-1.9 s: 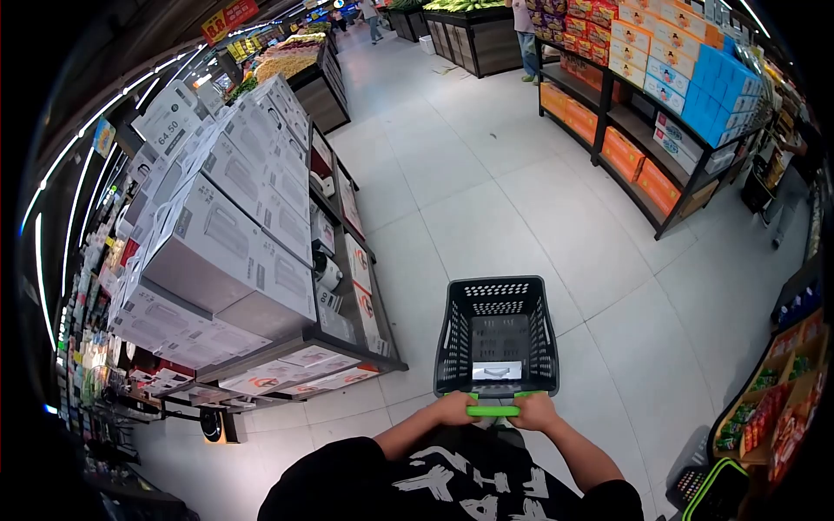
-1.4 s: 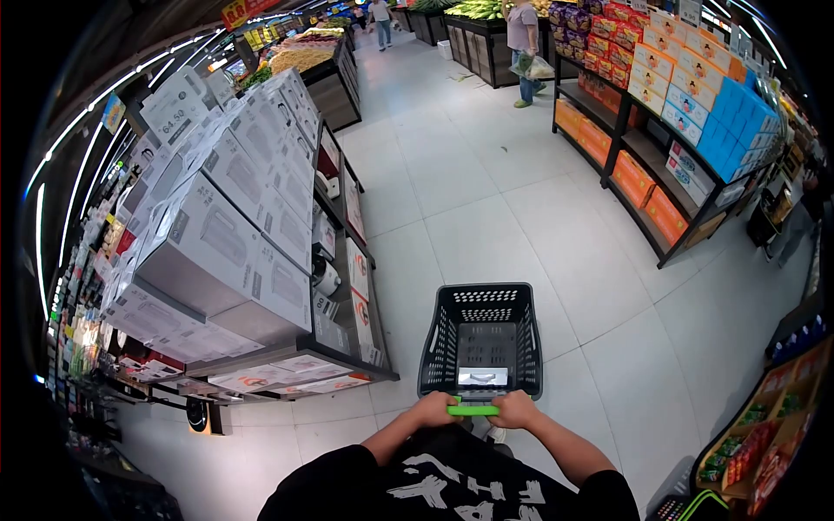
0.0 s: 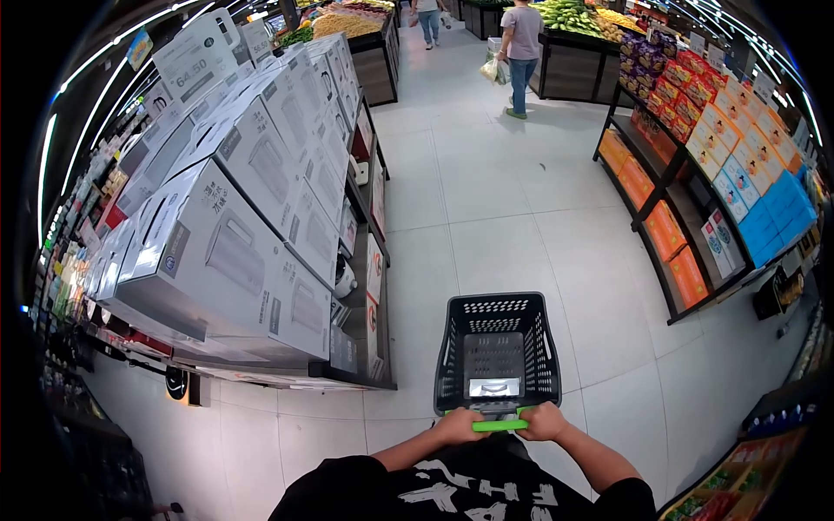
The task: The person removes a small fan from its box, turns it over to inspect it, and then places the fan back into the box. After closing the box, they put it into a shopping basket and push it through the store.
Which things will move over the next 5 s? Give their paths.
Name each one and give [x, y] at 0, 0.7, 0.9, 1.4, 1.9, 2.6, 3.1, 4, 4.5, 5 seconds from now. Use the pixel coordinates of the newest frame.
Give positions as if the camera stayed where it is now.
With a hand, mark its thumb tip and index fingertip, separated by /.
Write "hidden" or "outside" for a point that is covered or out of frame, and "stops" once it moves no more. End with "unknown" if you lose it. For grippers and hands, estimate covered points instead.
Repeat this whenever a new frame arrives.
black shopping basket with green handle: [496, 358] [543, 353] [541, 348] [518, 321] [484, 272] [467, 232] [448, 199] [420, 173] [415, 144] [407, 117]
left hand: [488, 435]/[478, 430] [565, 432]/[550, 430] [559, 426]/[546, 425] [549, 418]/[535, 415] [519, 351]/[513, 348] [418, 339]/[413, 344] [443, 366]/[437, 369] [384, 267]/[388, 273] [389, 240]/[393, 241] [388, 195]/[389, 200]
right hand: [516, 429]/[529, 423] [581, 413]/[591, 405] [578, 409]/[587, 402] [566, 402]/[573, 393] [531, 350]/[538, 346] [531, 281]/[537, 278] [504, 242]/[506, 239] [457, 221]/[461, 217] [439, 183]/[444, 182] [408, 147]/[416, 148]

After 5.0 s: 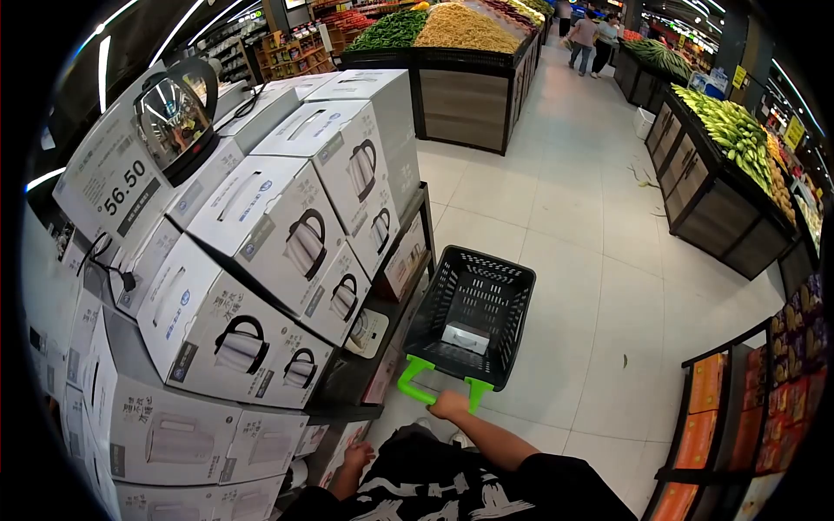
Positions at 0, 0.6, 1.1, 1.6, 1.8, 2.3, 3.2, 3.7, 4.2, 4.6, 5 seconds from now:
black shopping basket with green handle: [470, 322] [479, 267] [499, 236] [515, 211] [515, 202] [504, 195] [474, 169] [470, 161] stops
left hand: [367, 442]/[369, 442] [378, 396]/[378, 397] [388, 368]/[386, 370] [429, 291]/[429, 298] [435, 286]/[434, 295] [445, 285]/[442, 286] [483, 245]/[486, 249] [522, 240]/[529, 247] [517, 233]/[522, 239] [518, 237]/[523, 244] [529, 229]/[533, 235]
right hand: [428, 408]/[443, 404] [454, 350]/[462, 349] [498, 318]/[505, 317] [553, 275]/[554, 274] [567, 254]/[568, 254] [576, 223]/[575, 218] [546, 184]/[543, 174] [537, 177]/[533, 169] [533, 178]/[525, 172] [531, 175]/[526, 170] [540, 167]/[534, 162]

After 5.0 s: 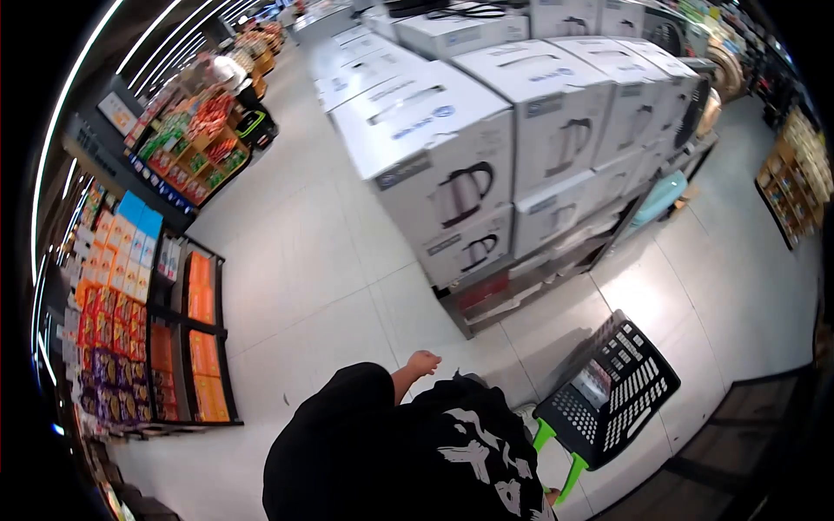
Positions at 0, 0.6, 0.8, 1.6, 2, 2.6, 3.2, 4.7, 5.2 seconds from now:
black shopping basket with green handle: [606, 395] [633, 392] [649, 373] [704, 310] [714, 297] [742, 257] [747, 223] [767, 200] [766, 193]
left hand: [440, 358]/[436, 364] [478, 389]/[475, 387] [509, 378]/[506, 377] [648, 355]/[651, 348] [663, 338]/[663, 333] [711, 291]/[710, 290] [731, 252]/[730, 252] [761, 214]/[758, 213] [766, 211]/[761, 211]
right hand: [533, 487]/[549, 487] [554, 476]/[567, 478] [573, 451]/[581, 451] [637, 361]/[641, 360] [658, 346]/[659, 343] [727, 309]/[729, 311] [732, 256]/[733, 258] [758, 219]/[757, 227] [763, 219]/[763, 224]

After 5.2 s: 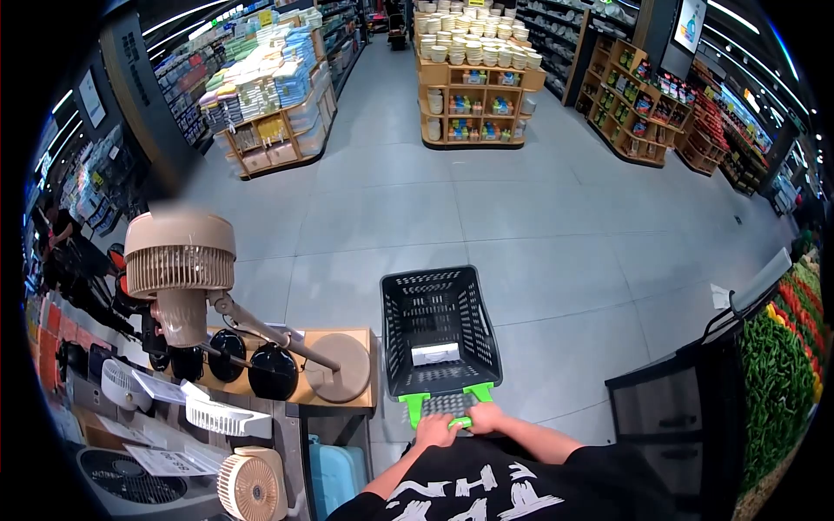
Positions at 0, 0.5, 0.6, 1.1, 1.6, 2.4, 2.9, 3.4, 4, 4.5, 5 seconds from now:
black shopping basket with green handle: [438, 336] [457, 284] [458, 273] [451, 250] [406, 229] [377, 230] [379, 236] [367, 239] [356, 232] [330, 218] [307, 215]
left hand: [461, 425]/[452, 420] [481, 349]/[474, 357] [485, 337]/[478, 346] [489, 304]/[482, 319] [463, 258]/[453, 268] [445, 239]/[438, 253] [438, 249]/[439, 266] [427, 236]/[431, 255] [374, 254]/[380, 265] [375, 294]/[386, 292] [360, 272]/[368, 272]
right hand: [467, 428]/[472, 421] [491, 360]/[493, 355] [495, 348]/[496, 343] [505, 306]/[505, 300] [471, 253]/[471, 246] [444, 231]/[451, 223] [460, 249]/[461, 249] [442, 243]/[440, 243] [434, 229]/[434, 228] [400, 209]/[400, 210] [368, 206]/[367, 204]

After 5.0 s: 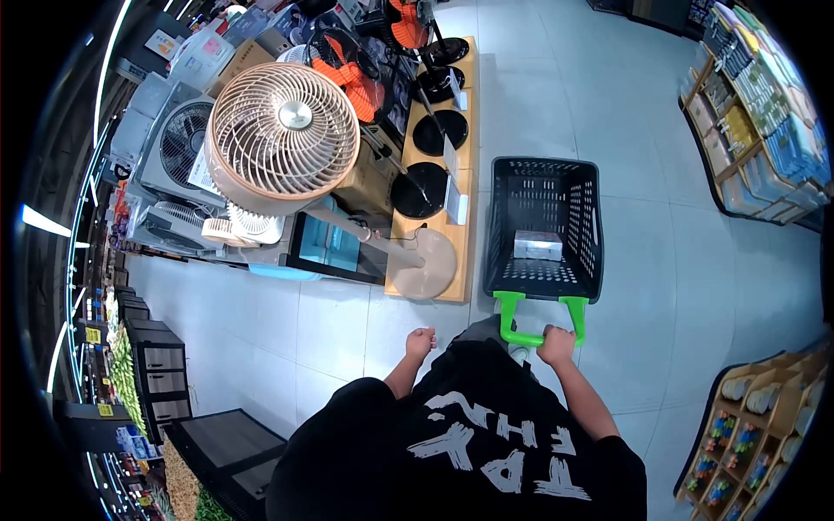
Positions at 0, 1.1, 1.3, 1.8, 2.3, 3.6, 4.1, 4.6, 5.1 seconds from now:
black shopping basket with green handle: [543, 234] [542, 121] [544, 100] [541, 75] [519, 52] [511, 11] [501, 4] outside outside
left hand: [433, 326]/[433, 335] [468, 234]/[469, 240] [485, 199]/[486, 202] [498, 176]/[497, 179] [483, 126]/[485, 133] [488, 75]/[491, 79] [479, 72]/[482, 78] [482, 95]/[480, 95] [479, 61]/[480, 66]
right hand: [542, 342]/[547, 340] [567, 206]/[568, 203] [561, 174]/[566, 170] [561, 140]/[568, 137] [531, 101]/[541, 100] [517, 39]/[527, 42] [505, 29]/[517, 30] [491, 22]/[504, 26] [495, 20]/[505, 22]

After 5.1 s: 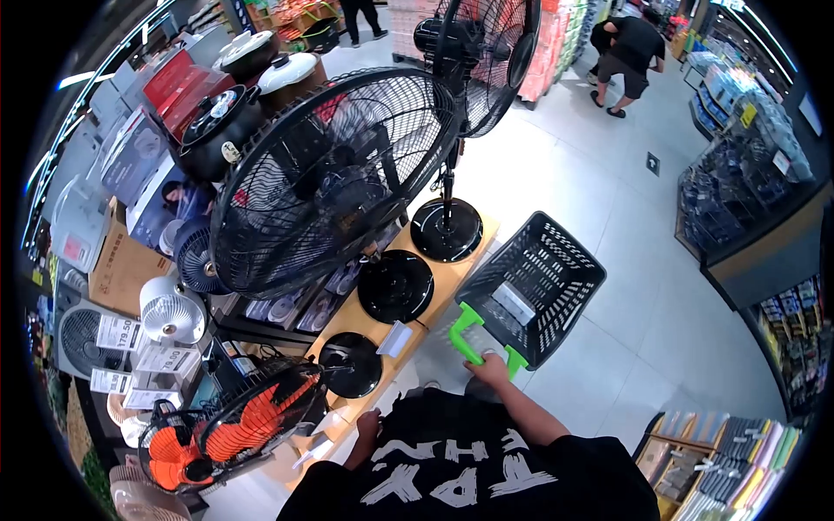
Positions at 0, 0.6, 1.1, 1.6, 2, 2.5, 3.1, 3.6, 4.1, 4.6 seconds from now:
black shopping basket with green handle: [530, 293] [568, 262] [584, 245] [586, 211] [580, 182] [568, 150] [547, 131] [523, 114] [494, 96] [475, 85]
left hand: [383, 413]/[380, 416] [432, 354]/[432, 360] [476, 315]/[472, 322] [511, 238]/[510, 244] [504, 233]/[502, 238] [520, 210]/[521, 214] [532, 182]/[533, 187] [530, 169]/[534, 175] [525, 139]/[530, 143] [521, 132]/[527, 137]
right hand: [464, 365]/[481, 368] [541, 358]/[553, 356] [596, 339]/[597, 337] [619, 296]/[618, 292] [621, 254]/[618, 252] [624, 199]/[622, 199] [611, 160]/[610, 159] [592, 127]/[591, 127] [565, 106]/[561, 104] [538, 96]/[533, 92]

